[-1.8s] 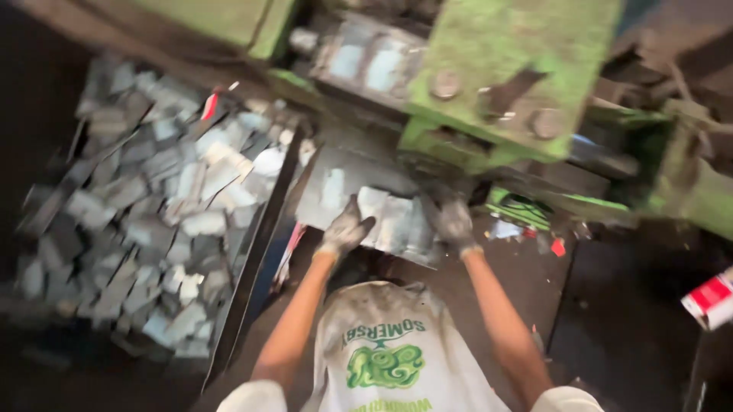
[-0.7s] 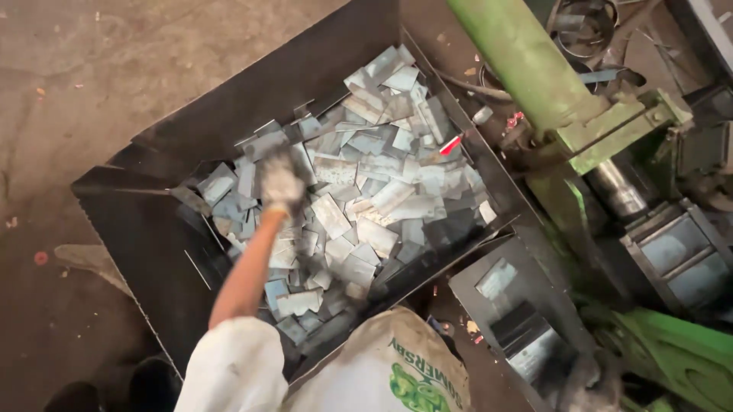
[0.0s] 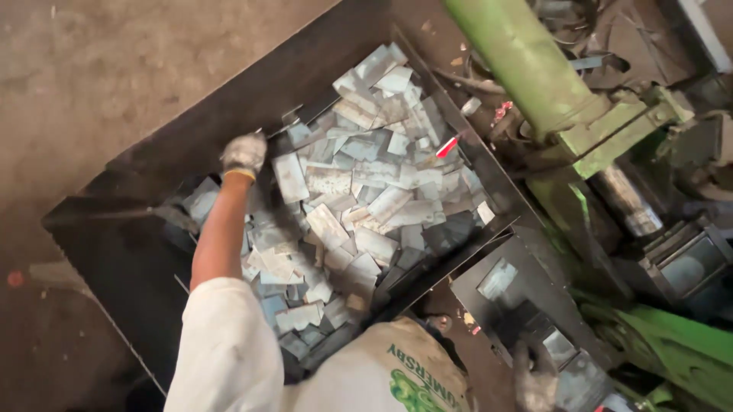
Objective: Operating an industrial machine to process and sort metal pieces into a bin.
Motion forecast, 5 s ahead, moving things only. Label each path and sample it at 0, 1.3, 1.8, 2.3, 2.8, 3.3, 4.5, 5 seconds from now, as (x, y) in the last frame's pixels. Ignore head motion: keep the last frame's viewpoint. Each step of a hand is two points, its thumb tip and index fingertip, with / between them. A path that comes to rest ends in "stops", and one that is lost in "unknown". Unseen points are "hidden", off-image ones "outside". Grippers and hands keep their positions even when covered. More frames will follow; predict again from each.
stack of flat metal plates: hidden (433, 238) (518, 307) (569, 374) outside (482, 402) (472, 375) (444, 362)
left hand: (260, 141)/(257, 147) (319, 177)/(316, 153) (372, 182)/(377, 181) (561, 331)/(599, 365) (525, 378)/(544, 385) (489, 375)/(501, 376) (479, 350)/(489, 344) (446, 332)/(459, 334)
right hand: (522, 341)/(526, 333) (431, 273)/(433, 248) (517, 317)/(518, 300) outside outside (581, 410)/(584, 396) outside outside

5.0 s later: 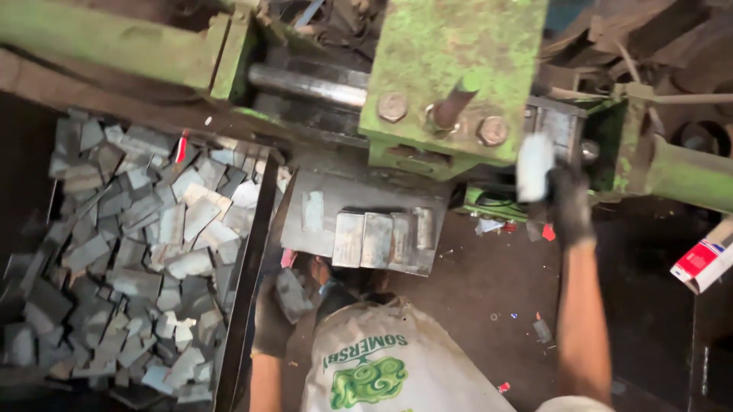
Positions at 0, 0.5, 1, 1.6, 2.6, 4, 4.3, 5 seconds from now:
stack of flat metal plates: (293, 295) (360, 256) (346, 244) (296, 282) (318, 262) hidden hidden hidden
left hand: (271, 274)/(292, 267) (353, 244)/(358, 219) (344, 230)/(349, 209) (279, 267)/(297, 257) (302, 244)/(319, 230) (319, 245)/(329, 240) (312, 252)/(324, 247) (309, 257)/(318, 254)
right hand: (544, 171)/(543, 153) (397, 247)/(394, 238) (517, 150)/(537, 136) (487, 114)/(493, 114) (362, 227)/(362, 201) (456, 176)/(469, 150) (452, 199)/(464, 173) (453, 231)/(459, 223)

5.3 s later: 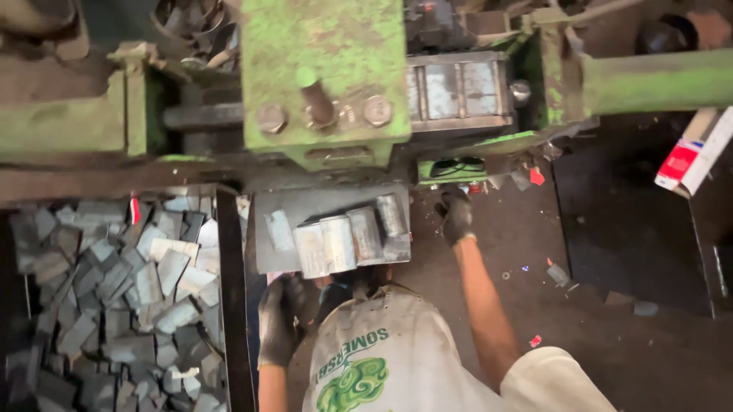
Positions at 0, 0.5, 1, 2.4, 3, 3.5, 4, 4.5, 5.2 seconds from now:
stack of flat metal plates: hidden hidden hidden (169, 367) (203, 276) (219, 244) (209, 227) (193, 250) (200, 107)
left hand: (278, 283)/(291, 279) (264, 309)/(268, 299) (204, 341)/(163, 345) (175, 388)/(172, 381) (206, 294)/(198, 275) (230, 256)/(246, 241) (187, 231)/(218, 219) (169, 247)/(209, 240) (191, 105)/(208, 99)
right hand: (449, 199)/(447, 190) (389, 243)/(392, 245) (364, 274)/(365, 270) (224, 309)/(226, 308) (224, 272)/(230, 264) (270, 257)/(276, 235) (227, 211)/(226, 199) (279, 118)/(278, 88) (299, 247)/(319, 224)

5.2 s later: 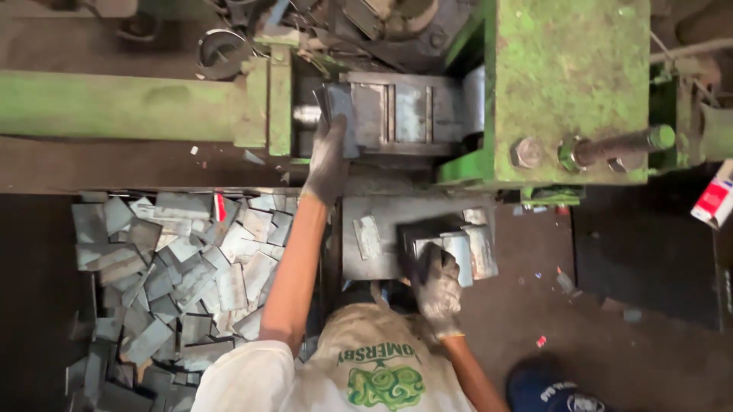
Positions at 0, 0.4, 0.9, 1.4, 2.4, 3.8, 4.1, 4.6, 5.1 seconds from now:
stack of flat metal plates: (339, 118) (328, 219) (358, 163) (353, 170) (410, 135) (365, 313) (374, 312) hidden hidden
curved metal plate: (410, 113) (390, 104) (464, 223) (466, 255) (466, 255) (466, 255) (466, 255) hidden hidden
left hand: (341, 118)/(338, 107) (318, 220)/(336, 210) (351, 167)/(336, 133) (343, 164)/(345, 153) (405, 134)/(406, 111) (369, 317)/(363, 299) (368, 316)/(372, 303) (417, 294)/(413, 280) (264, 313)/(238, 301)
right hand: (411, 265)/(430, 243) (360, 119)/(377, 89) (471, 228)/(465, 202) (411, 195)/(422, 171) (490, 236)/(500, 219) (526, 208)/(519, 212) (559, 202)/(559, 199) (443, 287)/(433, 278) (374, 297)/(376, 290)

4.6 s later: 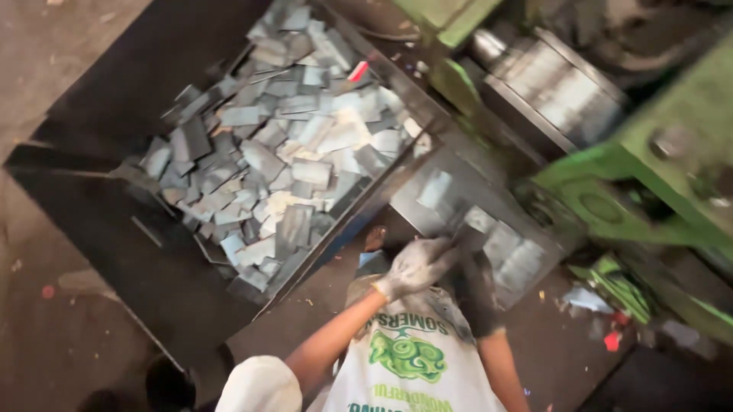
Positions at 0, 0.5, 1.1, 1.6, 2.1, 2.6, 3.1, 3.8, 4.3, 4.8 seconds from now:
stack of flat metal plates: hidden (407, 227) (356, 157) (396, 186) (440, 196) (488, 243) (461, 247) (358, 250) (507, 257) (411, 238)
curved metal plate: hidden hidden hidden hidden hidden hidden hidden (578, 263) (493, 264) (486, 247)
left hand: (435, 251)/(440, 242) (314, 171)/(308, 146) (335, 125)/(319, 112) (316, 124)/(311, 122) (416, 184)/(426, 185) (463, 211)/(494, 228) (450, 219)/(482, 228) (348, 224)/(367, 227) (513, 250)/(515, 239) (415, 226)/(424, 219)
right hand: (467, 252)/(462, 245) (405, 217)/(408, 220) (356, 150)/(361, 144) (398, 182)/(408, 168) (449, 199)/(456, 187) (509, 247)/(525, 235) (636, 244)/(651, 233) (597, 282)/(599, 282) (521, 279)/(518, 267) (703, 242)/(727, 241)

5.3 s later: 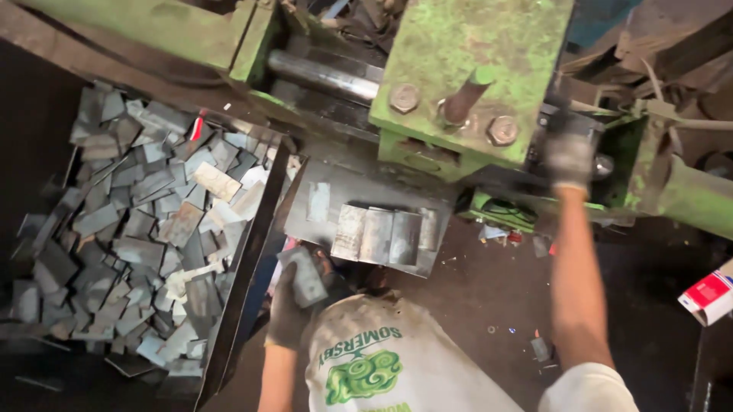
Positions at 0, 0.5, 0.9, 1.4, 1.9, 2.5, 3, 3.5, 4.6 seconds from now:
stack of flat metal plates: (304, 275) (318, 270) (392, 233) (294, 271) (288, 268) (286, 256) (289, 267) (303, 267) hidden
left hand: (288, 268)/(302, 259) (297, 256)/(315, 250) (394, 231)/(397, 221) (292, 266)/(303, 253) (282, 264)/(298, 255) (290, 262)/(298, 247) (282, 263)/(297, 253) (292, 259)/(305, 250) (319, 247)/(334, 244)
right hand: (562, 145)/(568, 128) (403, 241)/(407, 227) (448, 252)/(447, 241) (541, 143)/(556, 131) (530, 145)/(544, 135) (557, 147)/(561, 135) (362, 228)/(360, 205) (370, 218)/(375, 193) (492, 164)/(502, 137)

